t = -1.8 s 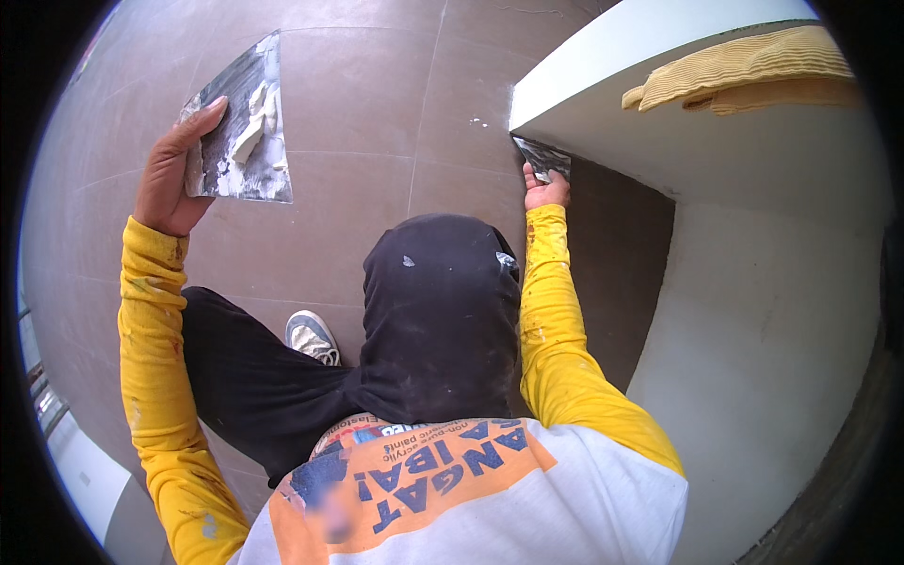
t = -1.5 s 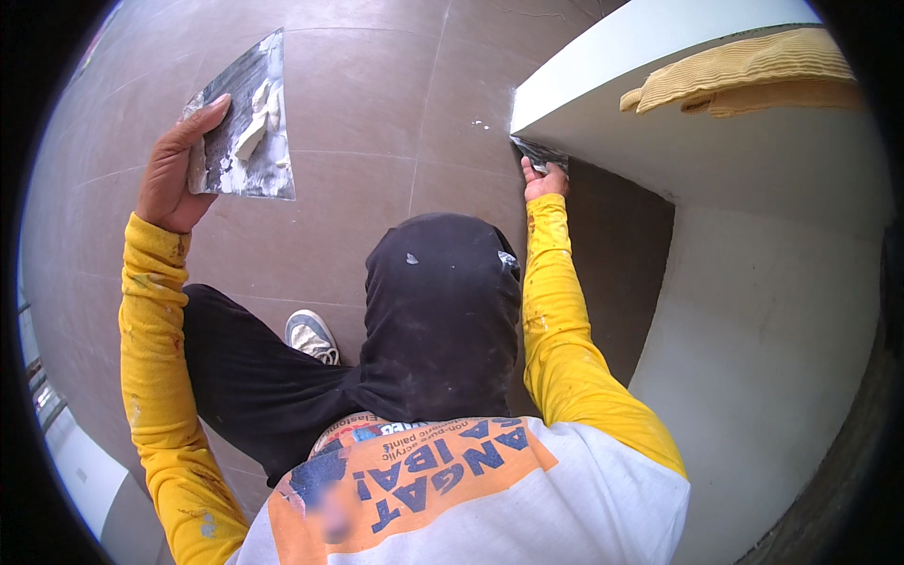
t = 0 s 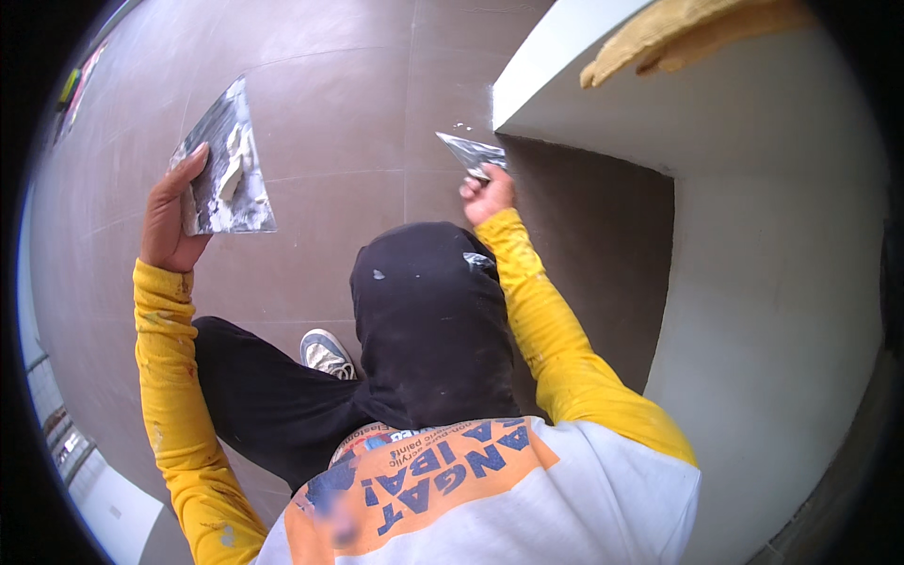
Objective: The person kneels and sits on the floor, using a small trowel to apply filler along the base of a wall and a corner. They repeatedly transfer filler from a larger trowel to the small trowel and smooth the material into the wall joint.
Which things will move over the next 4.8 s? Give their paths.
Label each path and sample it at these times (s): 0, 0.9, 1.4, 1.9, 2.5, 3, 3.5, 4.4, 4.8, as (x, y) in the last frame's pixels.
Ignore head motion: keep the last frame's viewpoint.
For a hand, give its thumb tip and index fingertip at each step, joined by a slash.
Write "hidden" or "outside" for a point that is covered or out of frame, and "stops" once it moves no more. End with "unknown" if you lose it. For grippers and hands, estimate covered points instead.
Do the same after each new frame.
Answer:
larger metal trowel blade: (226, 172) (229, 142) (229, 146) (233, 146) (232, 148) (241, 143) (216, 105) (227, 113) (229, 123)
smaller metal trowel blade: (476, 154) (499, 90) (519, 64) (521, 151) (521, 133) (511, 143) (313, 68) (276, 43) (278, 55)
left hand: (200, 146)/(222, 139) (206, 126)/(226, 119) (203, 129)/(223, 119) (207, 129)/(227, 122) (209, 128)/(230, 122) (215, 120)/(236, 115) (170, 107)/(206, 83) (175, 117)/(203, 93) (177, 125)/(206, 101)
right hand: (486, 162)/(480, 161) (497, 95)/(487, 89) (509, 63)/(498, 57) (535, 158)/(532, 163) (544, 137)/(543, 143) (535, 164)/(532, 147) (365, 80)/(318, 60) (452, 150)/(466, 127) (457, 150)/(463, 133)

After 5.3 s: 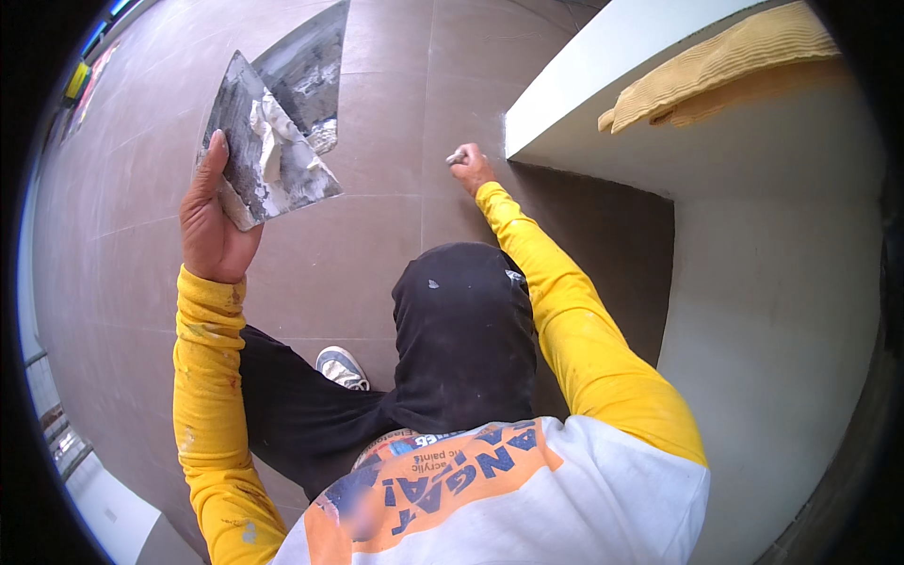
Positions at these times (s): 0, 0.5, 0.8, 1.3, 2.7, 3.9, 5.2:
larger metal trowel blade: (264, 148) (269, 142) (279, 138) (275, 152) (395, 155) (336, 145) (280, 144)
smaller metal trowel blade: (308, 73) (322, 69) (337, 66) (350, 80) outside (456, 52) (550, 206)
left hand: (209, 147)/(239, 122) (217, 133)/(249, 110) (227, 124)/(263, 105) (234, 118)/(277, 106) (362, 189)/(386, 125) (290, 93)/(339, 90) (242, 130)/(265, 118)
right hand: (453, 166)/(458, 156) (455, 221)/(456, 209) (442, 168)/(436, 151) (347, 100)/(330, 116) outside (539, 78)/(470, 65) (562, 216)/(562, 210)

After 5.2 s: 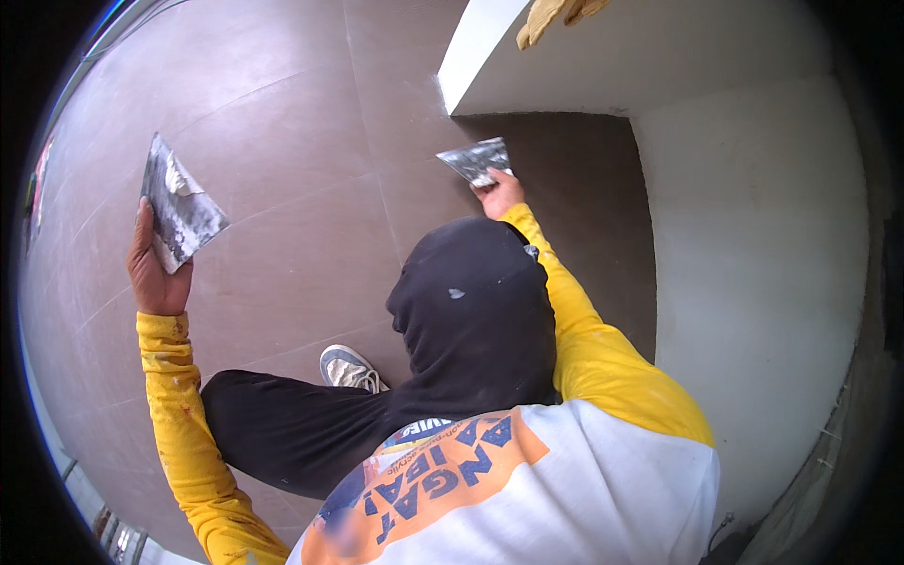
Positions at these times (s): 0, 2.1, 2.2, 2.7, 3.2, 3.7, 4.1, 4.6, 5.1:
larger metal trowel blade: (179, 208) (171, 217) (170, 217) (167, 213) (170, 212) (167, 215) (168, 216) (183, 214) (200, 203)
smaller metal trowel blade: (477, 161) (481, 163) (473, 157) (457, 132) (478, 155) (476, 133) (473, 120) (379, 144) (247, 118)
left hand: (143, 211)/(159, 190) (140, 215)/(156, 195) (140, 216)/(156, 195) (138, 214)/(155, 194) (139, 212)/(155, 192) (137, 216)/(155, 195) (139, 214)/(155, 193) (153, 203)/(172, 189) (172, 173)/(196, 180)
right hand: (492, 167)/(491, 161) (495, 167)/(495, 159) (486, 163)/(487, 155) (473, 131)/(476, 129) (492, 163)/(492, 155) (490, 139)/(492, 136) (493, 116)/(497, 112) (411, 156)/(395, 132) (295, 101)/(249, 137)

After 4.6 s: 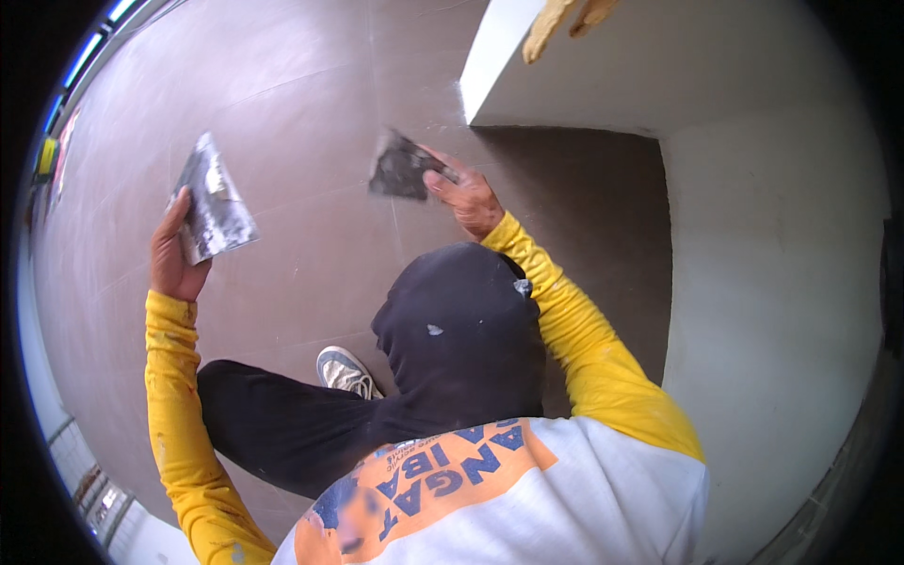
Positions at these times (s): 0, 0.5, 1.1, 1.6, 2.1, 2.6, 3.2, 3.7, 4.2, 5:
larger metal trowel blade: (213, 206) (233, 203) (220, 211) stops
smaller metal trowel blade: (404, 168) (286, 136) (416, 195) (516, 153) (507, 138) (539, 112) (521, 139) (521, 122) (501, 137) (502, 107)
left hand: (185, 192)/(204, 181) (209, 172)/(230, 180) (198, 190)/(214, 184) stops
right hand: (432, 184)/(420, 158) (332, 127)/(287, 156) (445, 197)/(428, 179) (530, 157)/(526, 151) (526, 141)/(520, 134) (559, 118)/(556, 110) (539, 144)/(535, 140) (536, 116)/(535, 114) (515, 139)/(516, 135) (522, 97)/(522, 94)

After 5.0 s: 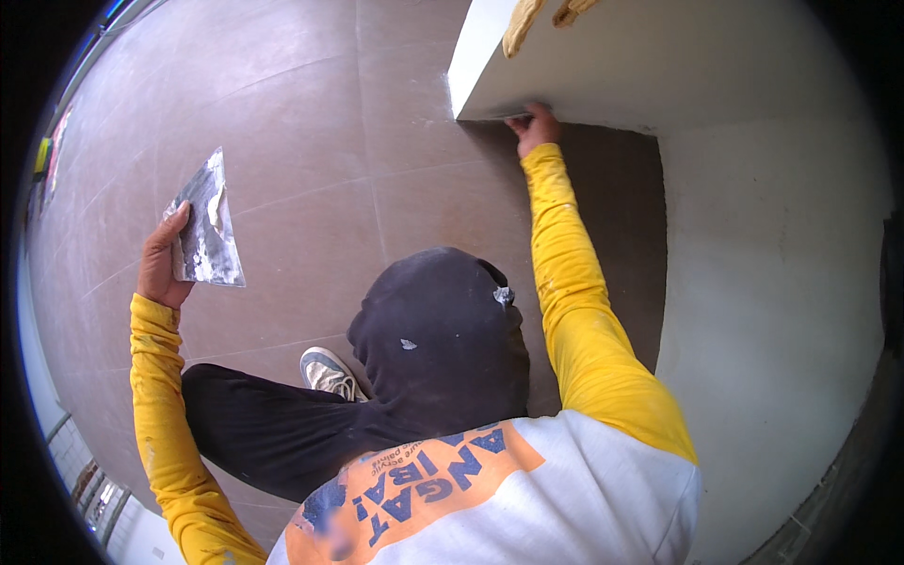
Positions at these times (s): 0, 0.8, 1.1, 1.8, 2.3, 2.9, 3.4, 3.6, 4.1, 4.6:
larger metal trowel blade: (205, 229) (205, 231) (206, 231) (206, 229) (214, 217) (149, 254) (88, 314) (144, 345) (156, 310) (168, 279)
smaller metal trowel blade: (506, 116) (529, 115) (511, 137) (496, 149) (466, 166) (157, 222) (168, 289) (185, 285) (198, 277) (157, 225)
left hand: (186, 206)/(202, 198) (185, 205)/(202, 198) (186, 205)/(204, 199) (184, 206)/(201, 198) (186, 203)/(203, 192) (120, 254)/(136, 231) (104, 363)/(80, 309) (162, 396)/(132, 337) (176, 343)/(158, 324) (150, 298)/(146, 269)
right hand: (527, 106)/(528, 103) (547, 121)/(551, 115) (531, 139)/(531, 135) (513, 150)/(513, 144) (491, 173)/(487, 150) (197, 241)/(154, 272) (177, 256)/(172, 255) (184, 253)/(173, 256) (207, 234)/(184, 257) (211, 284)/(157, 258)

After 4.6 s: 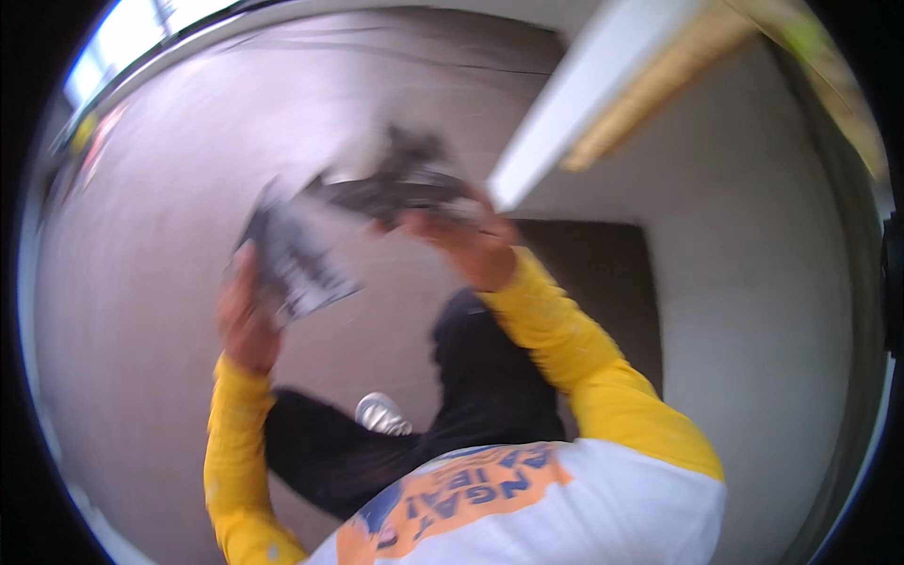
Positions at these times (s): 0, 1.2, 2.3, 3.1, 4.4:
larger metal trowel blade: (292, 261) hidden (836, 476) (777, 534) outside
smaller metal trowel blade: (395, 177) (581, 215) hidden hidden outside
right hand: (414, 242)/(397, 196) (581, 243)/(580, 221) unknown

